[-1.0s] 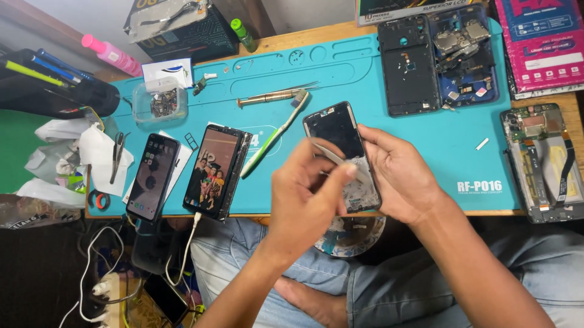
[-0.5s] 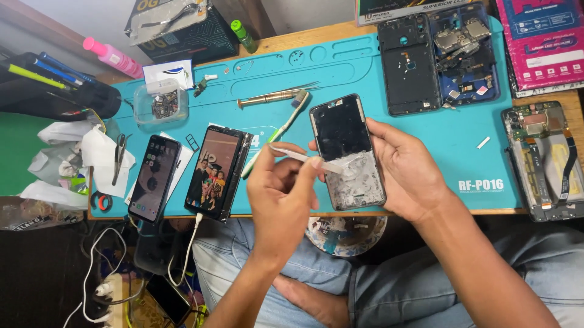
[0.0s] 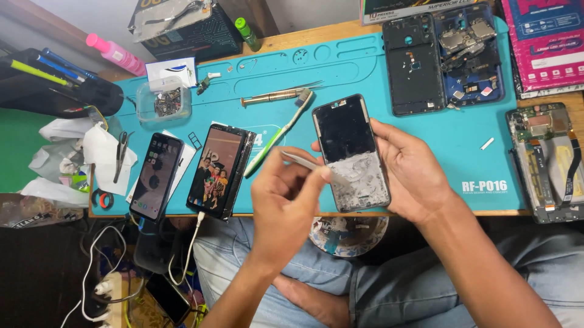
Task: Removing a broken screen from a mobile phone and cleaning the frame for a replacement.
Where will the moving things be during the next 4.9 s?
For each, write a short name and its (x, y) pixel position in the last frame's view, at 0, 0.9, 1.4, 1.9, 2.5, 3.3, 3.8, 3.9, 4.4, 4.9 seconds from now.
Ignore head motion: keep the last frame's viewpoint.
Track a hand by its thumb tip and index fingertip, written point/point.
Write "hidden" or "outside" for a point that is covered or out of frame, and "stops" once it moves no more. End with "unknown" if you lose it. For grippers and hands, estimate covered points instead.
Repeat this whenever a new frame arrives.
black phone frame with gray residue: (351, 153) (357, 150) (362, 144) (389, 128) (398, 130) (426, 129) (436, 131) (433, 128) (415, 126) (407, 127)
curved silver tweezers: (313, 168) (325, 174) (318, 166) (337, 193) (336, 197) (344, 195) (351, 196) (346, 192) (342, 193) (347, 202)
left hand: (326, 165)/(314, 170) (341, 178)/(328, 181) (331, 175)/(326, 180) (340, 193)/(338, 194) (350, 192)/(340, 204) (359, 188)/(348, 203) (361, 185)/(351, 200) (359, 184)/(348, 200) (357, 185)/(343, 200) (361, 196)/(345, 211)
right hand: (368, 121)/(325, 128) (374, 118)/(332, 123) (388, 113)/(339, 113) (427, 107)/(375, 88) (441, 118)/(392, 88) (474, 143)/(422, 96) (478, 151)/(434, 98) (479, 143)/(432, 95) (461, 116)/(406, 87) (449, 108)/(394, 86)

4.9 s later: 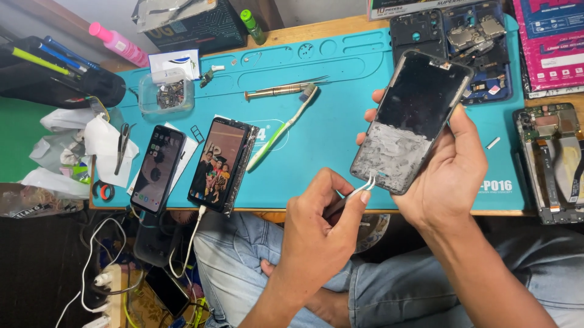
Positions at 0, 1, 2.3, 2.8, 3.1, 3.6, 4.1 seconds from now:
black phone frame with gray residue: (412, 123) (431, 120) (478, 148) (448, 132) (432, 124) (418, 126) (416, 124)
curved silver tweezers: (349, 198) (351, 192) (370, 187) (360, 189) (357, 195) (354, 203) (353, 198)
left hand: (363, 192)/(347, 206) (362, 184)/(349, 202) (382, 180)/(371, 198) (373, 180)/(357, 198) (375, 187)/(356, 203) (370, 196)/(351, 211) (369, 194)/(351, 210)
right hand: (455, 105)/(399, 81) (482, 120)/(424, 83) (514, 187)/(487, 114) (501, 140)/(443, 95) (483, 115)/(417, 85) (464, 108)/(406, 85) (465, 107)/(404, 84)

